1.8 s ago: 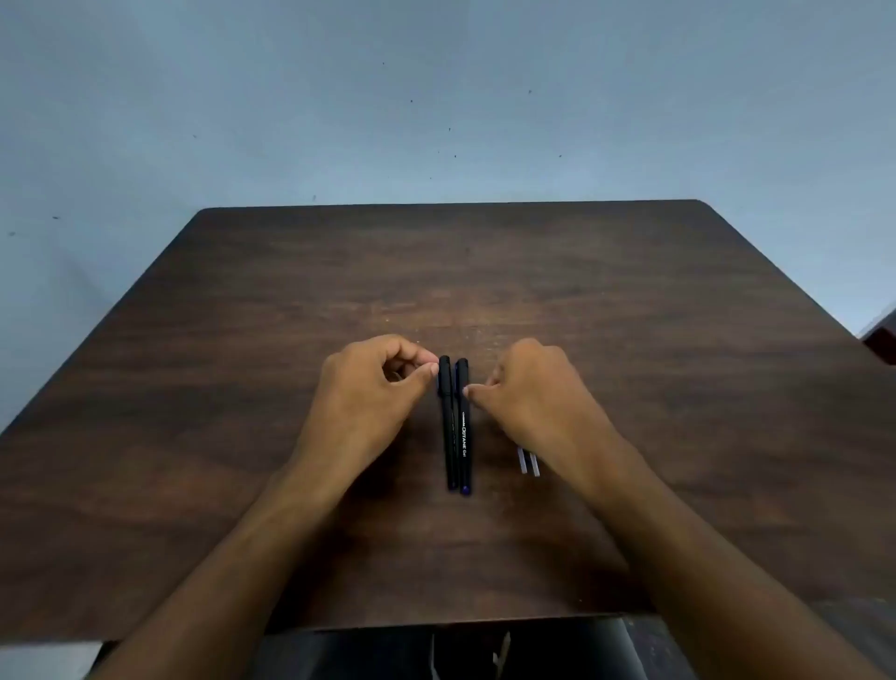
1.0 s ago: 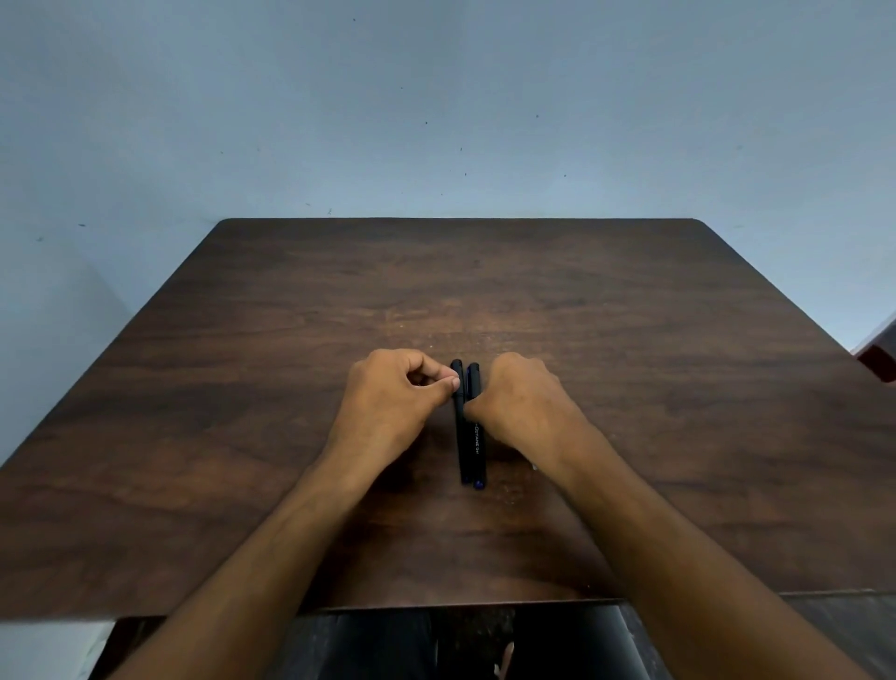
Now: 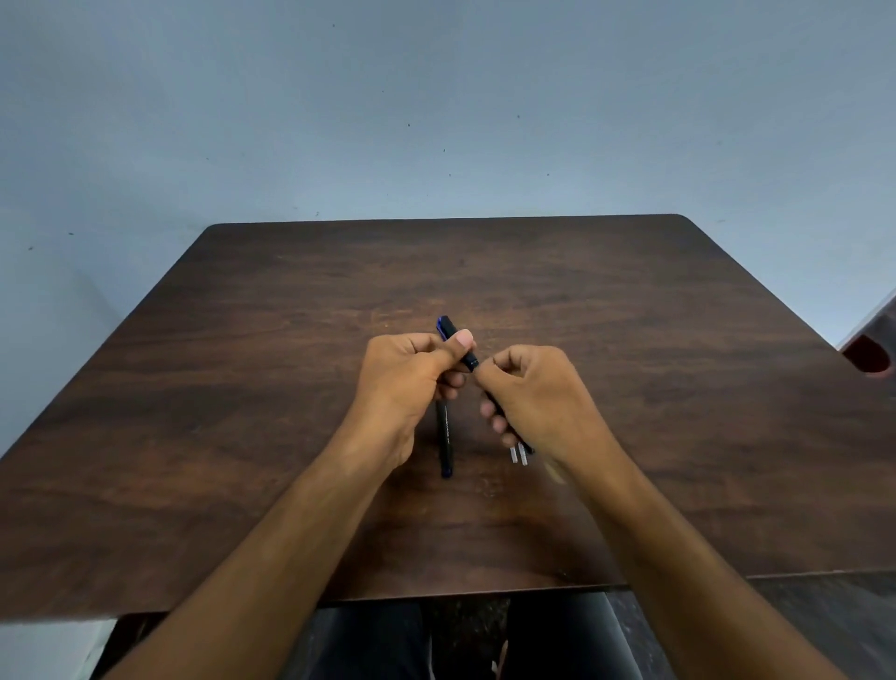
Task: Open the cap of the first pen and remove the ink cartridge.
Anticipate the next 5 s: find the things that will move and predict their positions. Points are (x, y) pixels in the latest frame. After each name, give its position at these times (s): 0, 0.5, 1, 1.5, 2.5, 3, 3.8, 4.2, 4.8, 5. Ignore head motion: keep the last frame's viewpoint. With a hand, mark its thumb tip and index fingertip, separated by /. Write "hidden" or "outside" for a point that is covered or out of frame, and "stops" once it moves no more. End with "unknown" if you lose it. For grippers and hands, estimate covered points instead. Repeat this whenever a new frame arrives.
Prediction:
black pen barrel: (503, 412) (513, 372) (510, 371) (508, 371) (642, 416) (628, 423) (547, 422) stops
black pen cap: (452, 334) (449, 326) (444, 326) (443, 321) (556, 364) stops
black and blue pen tip section: hidden hidden hidden hidden (605, 337) (593, 349) (510, 349) stops
left hand: (466, 337)/(471, 357) (467, 328)/(471, 347) (462, 327)/(469, 345) (463, 323)/(469, 342) (577, 355)/(549, 364) (567, 361)/(529, 364) (512, 345)/(521, 348) (524, 334)/(510, 349) (512, 337)/(505, 341) (510, 337)/(518, 341)
right hand: (472, 363)/(474, 386) (473, 341)/(476, 389) (467, 337)/(470, 386) (468, 341)/(484, 402) (623, 368)/(596, 371) (607, 377)/(585, 383) (523, 379)/(502, 397) (520, 379)/(501, 391) stops

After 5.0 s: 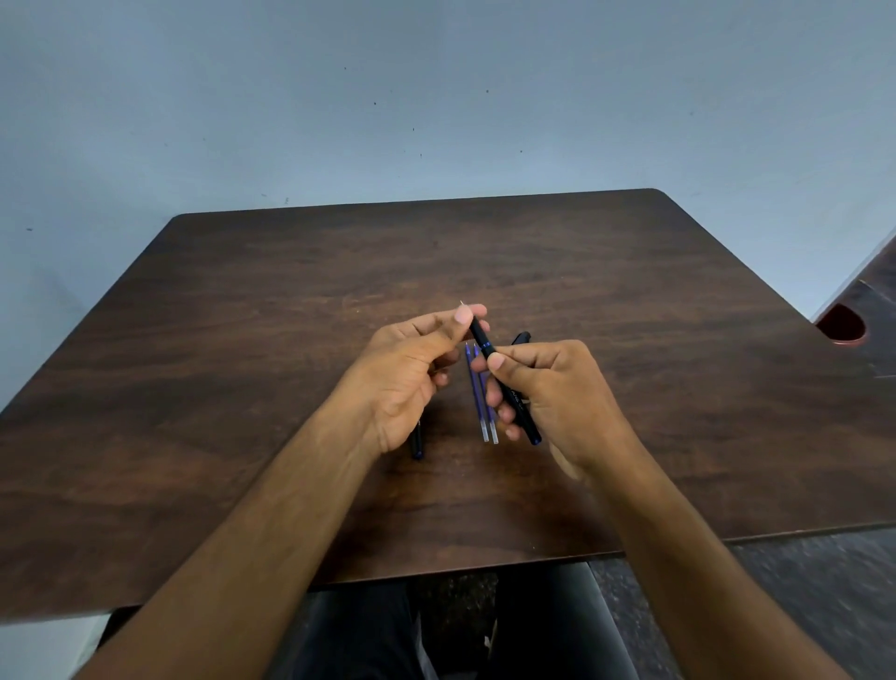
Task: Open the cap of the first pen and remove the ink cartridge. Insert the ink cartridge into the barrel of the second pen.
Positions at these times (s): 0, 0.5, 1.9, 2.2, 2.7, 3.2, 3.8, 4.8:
black pen barrel: (515, 400) (514, 398) (509, 399) (511, 399) (508, 399) (517, 396) (538, 401) (596, 400)
black and blue pen tip section: (476, 328) (475, 326) (468, 325) (469, 323) (466, 324) (454, 308) (445, 297) (527, 370)
blue ink cartridge: hidden hidden hidden hidden hidden (476, 340) (487, 339) (559, 326)
left hand: (474, 316)/(485, 320) (477, 310)/(483, 319) (481, 320)/(472, 324) (471, 324)/(485, 320) (481, 311)/(477, 323) (467, 298)/(457, 307) (454, 291)/(449, 303) (554, 366)/(519, 361)
right hand: (494, 357)/(473, 370) (493, 355)/(472, 367) (488, 357)/(467, 367) (491, 357)/(468, 365) (487, 357)/(467, 368) (495, 359)/(475, 368) (501, 356)/(494, 378) (561, 345)/(553, 357)

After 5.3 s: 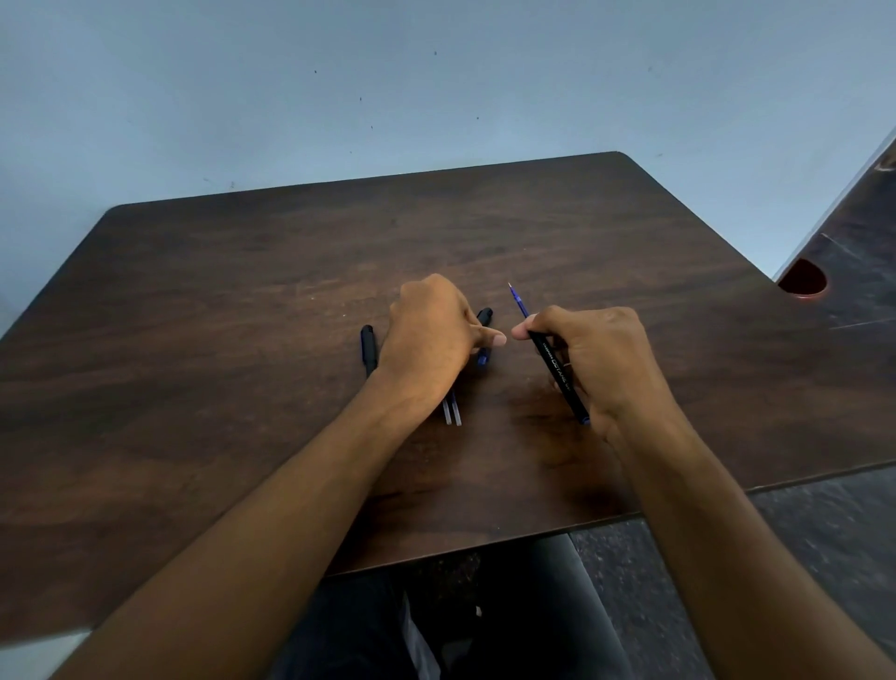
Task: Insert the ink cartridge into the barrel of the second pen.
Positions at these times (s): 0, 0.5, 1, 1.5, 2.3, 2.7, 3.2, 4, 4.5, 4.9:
black pen barrel: (560, 376) (511, 379) (460, 382) (447, 382) (420, 402) (406, 435) (380, 453) (366, 456) (371, 425) (400, 414)
blue ink cartridge: (519, 303) (485, 300) (462, 295) (466, 296) (462, 273) (413, 311) (335, 365) (328, 351) stops
left hand: (510, 329)/(479, 333) (457, 326)/(451, 331) (473, 345)/(452, 341) (460, 350)/(448, 345) (436, 368)/(424, 358) (417, 395)/(406, 387) (394, 411)/(380, 401) (378, 408)/(364, 403) (379, 385)/(369, 380) (407, 376)/(398, 375)
right hand: (525, 318)/(515, 333) (487, 325)/(475, 335) (457, 323)/(446, 334) (461, 324)/(454, 336) (463, 251)/(463, 265) (405, 291)/(415, 306) (316, 357)/(326, 360) (317, 373)/(332, 370) (374, 321)/(395, 323) (445, 340)/(466, 341)

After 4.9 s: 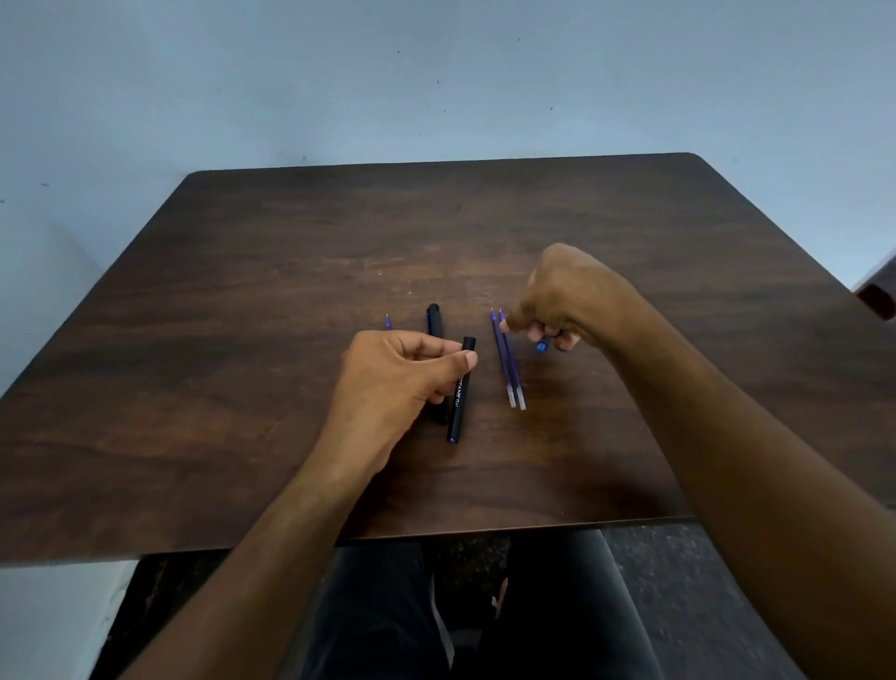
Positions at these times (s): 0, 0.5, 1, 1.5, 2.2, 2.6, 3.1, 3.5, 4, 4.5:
black pen barrel: (461, 391) (462, 376) (462, 376) (458, 378) (452, 379) (457, 374) (452, 369) (445, 368) stops
blue ink cartridge: (511, 359) (503, 357) (503, 357) (499, 353) (525, 275) (521, 277) (498, 288) (489, 299) (495, 304) (506, 294)
blue ink cartridge: (503, 359) (503, 359) (470, 366) (456, 388) stops
left hand: (470, 355)/(461, 353) (474, 338)/(465, 337) (473, 339)/(466, 340) (470, 342)/(464, 339) (475, 343)/(476, 333) (483, 335)/(481, 325) (474, 328)/(474, 322) (466, 329)/(465, 319) (470, 333)/(471, 323) (475, 329)/(472, 316)
right hand: (502, 325)/(524, 327) (499, 336)/(519, 338) (492, 333)/(510, 325) (476, 333)/(505, 329) (523, 261)/(525, 275) (515, 268)/(519, 281) (486, 306)/(490, 313) (487, 292)/(497, 302) (496, 289)/(512, 298) (529, 259)/(525, 283)

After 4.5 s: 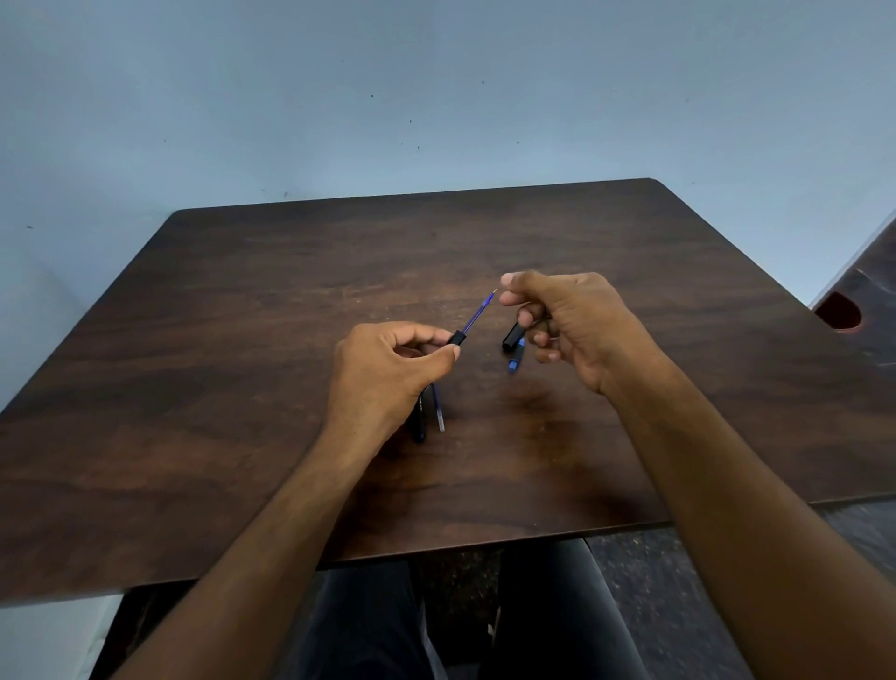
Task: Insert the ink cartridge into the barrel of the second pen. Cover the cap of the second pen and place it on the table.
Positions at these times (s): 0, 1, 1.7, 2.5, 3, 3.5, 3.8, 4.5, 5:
black pen barrel: (428, 381) (431, 357) stops
black and blue pen tip section: (517, 355) (522, 359) (524, 306) (487, 324) (494, 334) (494, 328) stops
blue ink cartridge: (477, 314) (488, 326) (489, 328) hidden hidden hidden hidden hidden hidden
right hand: (504, 282)/(502, 304) (516, 348)/(532, 359) (529, 309)/(519, 317) (491, 325)/(488, 331) (492, 309)/(506, 349) (506, 318)/(505, 326) (502, 300)/(512, 339) (495, 289)/(504, 341) (493, 304)/(506, 334)

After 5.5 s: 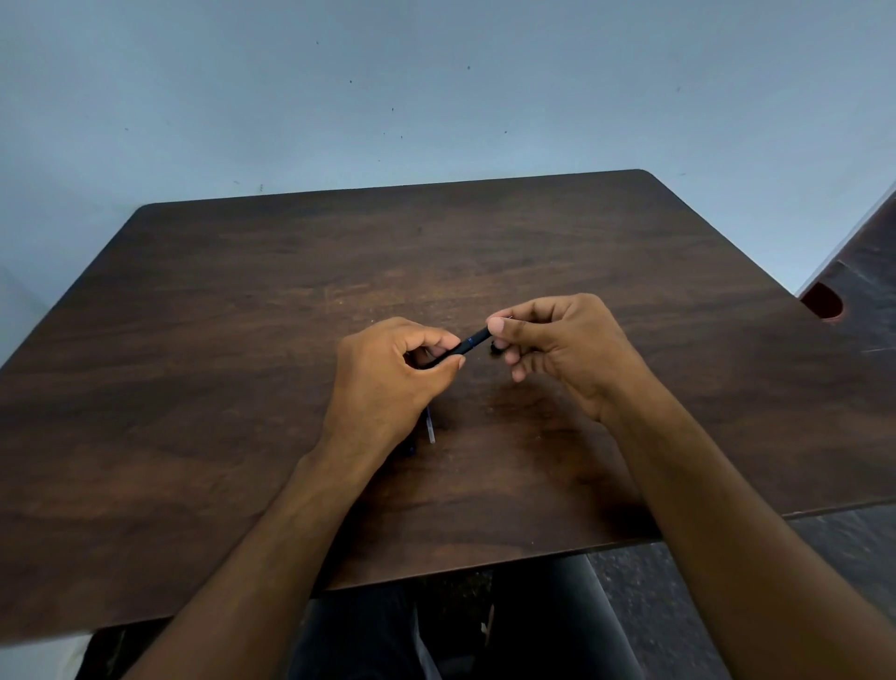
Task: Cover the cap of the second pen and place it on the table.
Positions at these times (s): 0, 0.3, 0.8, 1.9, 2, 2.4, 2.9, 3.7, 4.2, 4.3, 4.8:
black pen cap: (497, 348) (497, 348) (497, 348) (497, 348) (497, 348) (497, 348) (505, 336) (534, 294) (516, 315) (517, 315) (502, 318)
black and blue pen tip section: (483, 334) (487, 332) (483, 331) (486, 328) (487, 331) (473, 314) (473, 316) (474, 321) (481, 327) (482, 330) (467, 333)
left hand: (458, 358)/(455, 336) (462, 358)/(458, 337) (461, 356)/(457, 335) (464, 357)/(462, 335) (466, 360)/(464, 337) (454, 344)/(444, 326) (450, 346)/(442, 328) stops
right hand: (493, 328)/(490, 331) (485, 307)/(500, 342) (495, 322)/(492, 328) (491, 319)/(488, 327) (492, 320)/(491, 329) (509, 310)/(516, 321) (498, 345)/(484, 327) (526, 297)/(510, 285) (513, 312)/(485, 301) (521, 315)/(493, 298) (514, 324)/(511, 294)

